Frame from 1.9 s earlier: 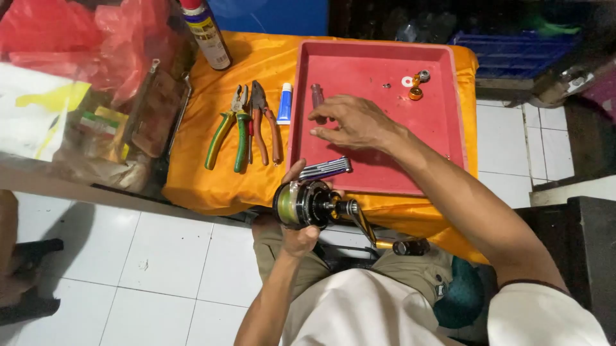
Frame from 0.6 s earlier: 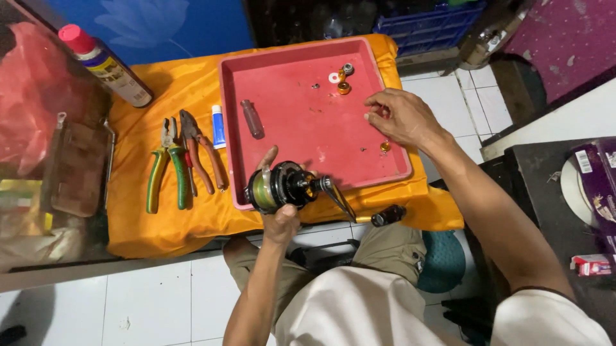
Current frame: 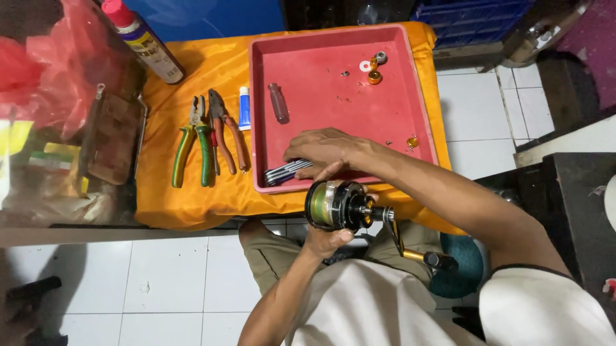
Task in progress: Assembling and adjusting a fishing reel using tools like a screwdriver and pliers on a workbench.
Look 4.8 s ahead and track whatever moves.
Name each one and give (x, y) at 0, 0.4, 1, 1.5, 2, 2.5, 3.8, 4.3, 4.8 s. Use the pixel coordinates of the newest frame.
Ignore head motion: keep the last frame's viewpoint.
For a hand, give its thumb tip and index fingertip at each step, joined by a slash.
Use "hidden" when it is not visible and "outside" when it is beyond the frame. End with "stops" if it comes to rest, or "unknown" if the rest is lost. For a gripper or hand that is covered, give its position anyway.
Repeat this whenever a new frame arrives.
black and gold fishing reel: (340, 206) (334, 219) (340, 216) (284, 156) (264, 135) (273, 136) (281, 143) stops
blue folding hex key set: (290, 170) (307, 154) (311, 150) (310, 151) (308, 151) (337, 112) (332, 110) (322, 108) (320, 111)
left hand: (357, 231)/(351, 190) (349, 251)/(333, 179) (352, 247)/(339, 179) (291, 175)/(274, 118) (271, 147)/(248, 110) (283, 153)/(259, 98) (291, 163)/(262, 101) stops
right hand: (297, 176)/(290, 162) (320, 162)/(311, 144) (328, 157)/(314, 148) (325, 162)/(326, 155) (329, 132)/(319, 126) (353, 85)/(348, 74) (327, 132)/(302, 115) (318, 128)/(295, 110) (321, 127)/(297, 113)

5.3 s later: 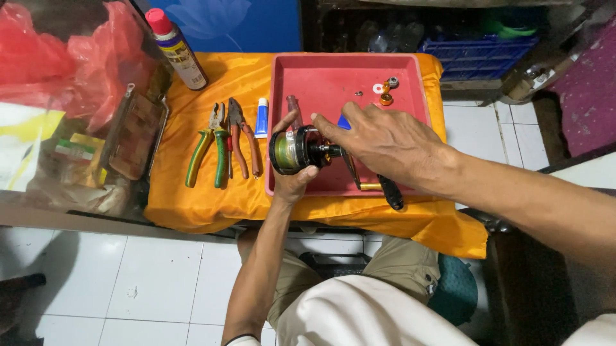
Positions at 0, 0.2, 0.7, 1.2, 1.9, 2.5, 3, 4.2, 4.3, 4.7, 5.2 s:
blue folding hex key set: (346, 122) (348, 122) hidden hidden (391, 126) (389, 138) (378, 148) (355, 125) (354, 124) (352, 124) (341, 127)
right hand: (355, 135)/(319, 118) (356, 140)/(318, 117) (337, 139)/(323, 128) (336, 136)/(323, 128) (385, 109)/(358, 101) (385, 122)/(366, 104) (371, 131)/(368, 152) (355, 147)/(318, 131) (356, 147)/(319, 130) (353, 146)/(317, 131) (361, 122)/(357, 118)

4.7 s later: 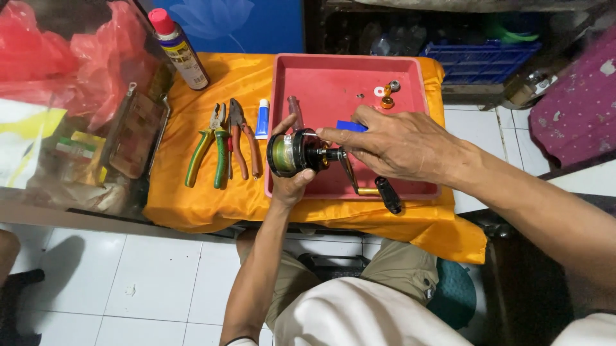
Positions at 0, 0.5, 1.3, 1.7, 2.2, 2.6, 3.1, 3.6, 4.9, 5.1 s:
blue folding hex key set: (354, 128) (343, 130) (348, 137) (357, 126) (354, 126) (352, 129) (357, 141) (360, 130) (360, 139) (360, 137)
left hand: (309, 172)/(285, 114) (319, 176)/(294, 118) (306, 171)/(281, 115) (321, 175)/(295, 117) stops
right hand: (355, 149)/(319, 134) (363, 126)/(359, 122) (344, 146)/(358, 139) (344, 133)/(349, 123) (346, 137)/(355, 129) (350, 144)/(358, 128) (340, 154)/(344, 137) (349, 148)/(351, 128) (351, 162)/(342, 129) (348, 148)/(346, 137)

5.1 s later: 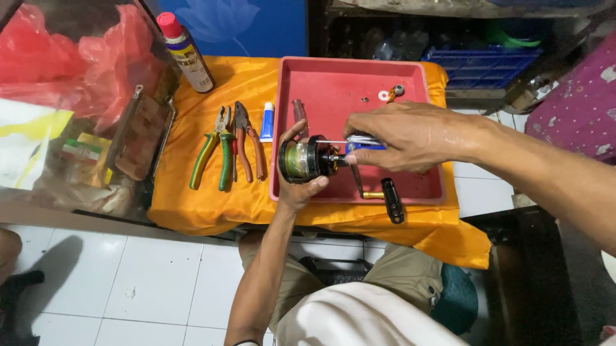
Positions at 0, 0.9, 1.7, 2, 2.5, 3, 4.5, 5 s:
right hand: (354, 154)/(351, 142) (357, 155)/(350, 123) (348, 144)/(372, 150) (354, 155)/(353, 134) (359, 156)/(354, 130) (368, 166)/(362, 134) (357, 152)/(378, 152) (357, 146)/(376, 145)

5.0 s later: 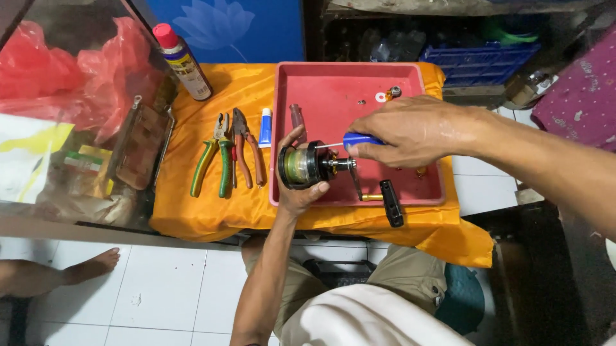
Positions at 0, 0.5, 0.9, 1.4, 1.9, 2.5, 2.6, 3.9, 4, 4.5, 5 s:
right hand: (353, 150)/(372, 148) (349, 143)/(355, 137) (360, 173)/(356, 142) (345, 161)/(358, 164) (346, 147)/(365, 159) (352, 146)/(354, 141) (355, 166)/(347, 129) (352, 160)/(345, 149) (350, 148)/(356, 150) (356, 159)/(343, 137) (353, 164)/(351, 147)

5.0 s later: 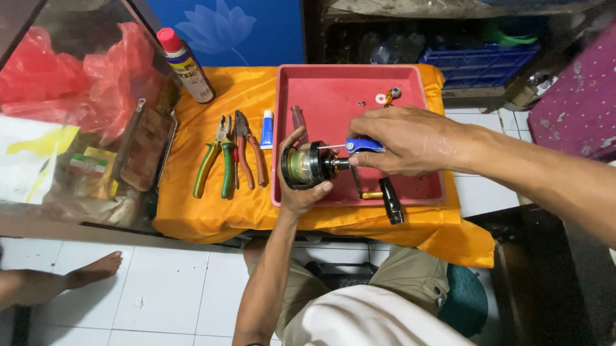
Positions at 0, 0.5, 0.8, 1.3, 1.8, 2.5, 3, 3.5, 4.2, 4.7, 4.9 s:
black and gold fishing reel: (310, 164) (310, 164) (310, 164) (311, 165) (312, 165) (312, 164) (312, 165) (313, 165) (286, 156) (304, 160) (304, 158)
blue folding hex key set: (366, 145) (366, 153) (365, 147) (366, 143) (366, 145) (366, 142) (365, 153) (364, 163) (386, 112) (368, 147) (377, 150)
left hand: (334, 186)/(302, 128) (331, 184)/(299, 128) (333, 185)/(300, 129) (334, 188)/(301, 129) (333, 186)/(299, 129) (336, 186)/(302, 129) (329, 183)/(299, 134) (337, 186)/(305, 143) (287, 169)/(292, 139) (278, 158)/(301, 144) (279, 154)/(306, 144)
right hand: (355, 163)/(352, 147) (360, 173)/(339, 129) (353, 159)/(349, 146) (356, 157)/(354, 149) (357, 164)/(344, 138) (356, 154)/(343, 143) (349, 152)/(334, 152) (348, 149)/(336, 157) (381, 121)/(367, 98) (359, 159)/(354, 134) (376, 149)/(374, 129)

